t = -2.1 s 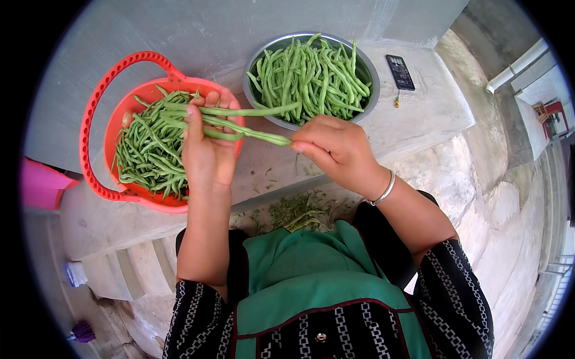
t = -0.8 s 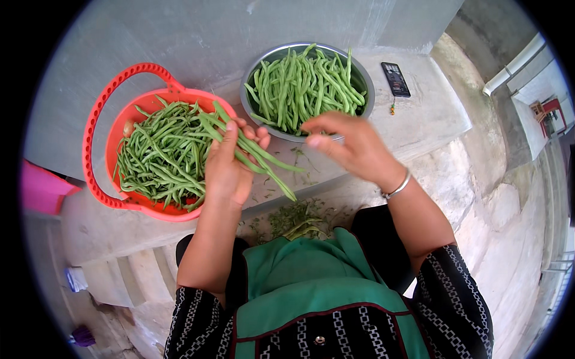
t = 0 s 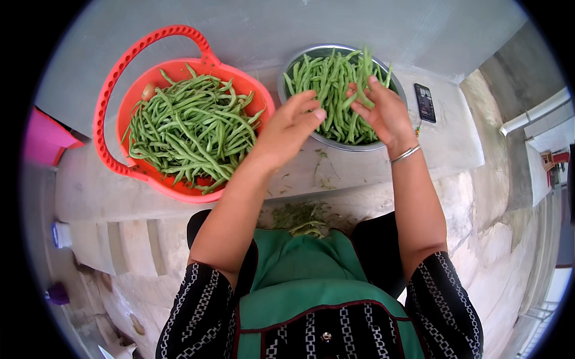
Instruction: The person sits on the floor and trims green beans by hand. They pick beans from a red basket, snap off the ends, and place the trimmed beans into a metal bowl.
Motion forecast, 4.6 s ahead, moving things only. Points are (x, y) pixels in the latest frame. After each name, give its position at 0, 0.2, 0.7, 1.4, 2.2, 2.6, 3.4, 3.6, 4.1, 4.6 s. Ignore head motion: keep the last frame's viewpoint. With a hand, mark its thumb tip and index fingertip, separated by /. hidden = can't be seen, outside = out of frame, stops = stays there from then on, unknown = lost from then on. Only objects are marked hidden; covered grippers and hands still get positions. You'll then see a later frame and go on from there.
green bean: hidden hidden hidden (226, 111) (288, 106) (346, 164) (296, 116) (334, 76) hidden hidden
green bean: hidden hidden hidden hidden hidden hidden hidden hidden (207, 164) (223, 125)
left hand: (309, 108)/(306, 96) (218, 118)/(220, 114) (205, 160)/(212, 150) (213, 118)/(215, 108) (245, 89)/(260, 85) (332, 171)/(342, 148) (281, 102)/(285, 92) (246, 100)/(249, 90) (203, 168)/(206, 157) (220, 132)/(222, 116)
right hand: (370, 85)/(362, 87) (343, 111)/(341, 102) (251, 159)/(246, 153) (305, 123)/(299, 102) (342, 169)/(331, 164) (377, 182)/(382, 178) (320, 177)/(317, 179) (344, 117)/(332, 125) (278, 123)/(266, 126) (292, 135)/(286, 122)

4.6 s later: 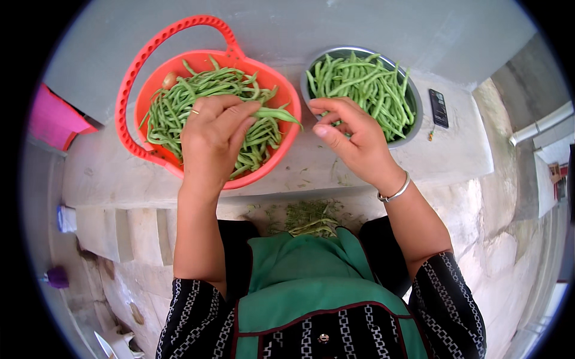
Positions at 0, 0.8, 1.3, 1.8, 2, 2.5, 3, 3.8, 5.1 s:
green bean: (253, 112) (376, 170) (303, 108) (329, 124) (337, 145) (357, 146) (330, 136) hidden hidden
left hand: (249, 118)/(253, 103) (374, 171)/(376, 156) (263, 83)/(274, 78) (305, 112)/(305, 91) (355, 159)/(359, 144) (331, 118)/(339, 114) (294, 91)/(306, 89) (241, 121)/(243, 114) (325, 136)/(331, 130)
right hand: (320, 126)/(314, 114) (389, 158)/(391, 154) (392, 127)/(374, 130) (378, 153)/(379, 148) (374, 162)/(375, 155) (373, 165)/(374, 156) (353, 168)/(346, 152) (330, 107)/(328, 102) (363, 130)/(365, 111)

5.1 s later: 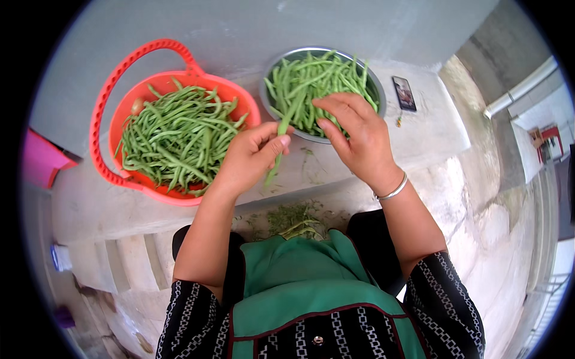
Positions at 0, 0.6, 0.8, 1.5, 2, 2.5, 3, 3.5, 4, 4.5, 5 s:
green bean: (283, 130) (315, 150) (300, 140) (277, 106) (313, 142) (306, 118) hidden hidden hidden hidden hidden
green bean: hidden hidden hidden hidden hidden hidden hidden (176, 142) (255, 126) (330, 154) (233, 107)
left hand: (284, 138)/(290, 131) (320, 154)/(322, 150) (294, 130)/(301, 129) (255, 120)/(255, 119) (305, 138)/(305, 127) (289, 112)/(294, 106) (205, 148)/(207, 140) (174, 151)/(172, 140) (252, 136)/(254, 120) (327, 155)/(331, 147) (205, 96)/(219, 84)
right hand: (319, 126)/(317, 107) (329, 132)/(329, 126) (330, 122)/(323, 120) (334, 127)/(333, 121) (332, 145)/(328, 136) (321, 147)/(313, 144) (292, 109)/(291, 103) (197, 155)/(197, 138) (297, 126)/(302, 116) (358, 126)/(351, 125) (318, 134)/(310, 149)

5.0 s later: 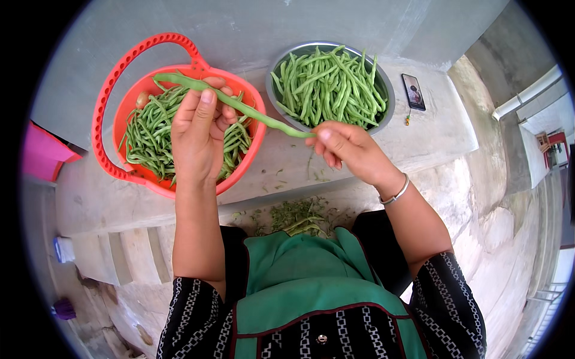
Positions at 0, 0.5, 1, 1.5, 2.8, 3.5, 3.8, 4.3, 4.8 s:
green bean: (234, 103) (290, 103) (288, 105) hidden hidden hidden hidden hidden hidden
green bean: hidden hidden hidden hidden (285, 124) (278, 108) (309, 115) (304, 121) hidden
left hand: (205, 92)/(220, 80) (261, 104)/(270, 99) (276, 106)/(285, 102) (210, 138)/(203, 137) (270, 113)/(277, 108) (253, 110)/(259, 106) (282, 122)/(287, 118) (289, 122)/(294, 119) (210, 118)/(210, 112)
right hand: (322, 131)/(314, 146) (363, 104)/(354, 109) (327, 141)/(326, 127) (314, 87)/(315, 73) (332, 118)/(328, 113) (334, 110)/(333, 105) (321, 126)/(316, 121) (311, 129)/(302, 121) (378, 67)/(381, 60)

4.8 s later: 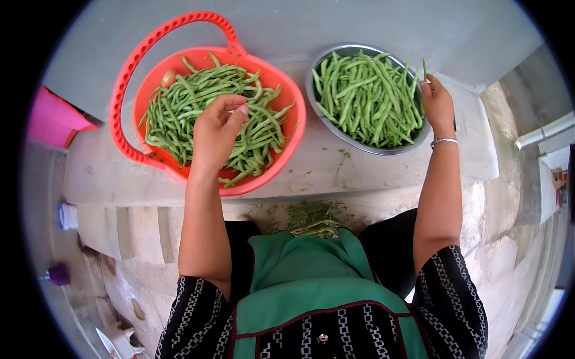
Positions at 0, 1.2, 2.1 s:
left hand: (245, 110)/(245, 103) (308, 121)/(304, 104) (322, 124)/(323, 109)
right hand: (421, 82)/(424, 76) (344, 144)/(351, 139) (333, 156)/(333, 144)

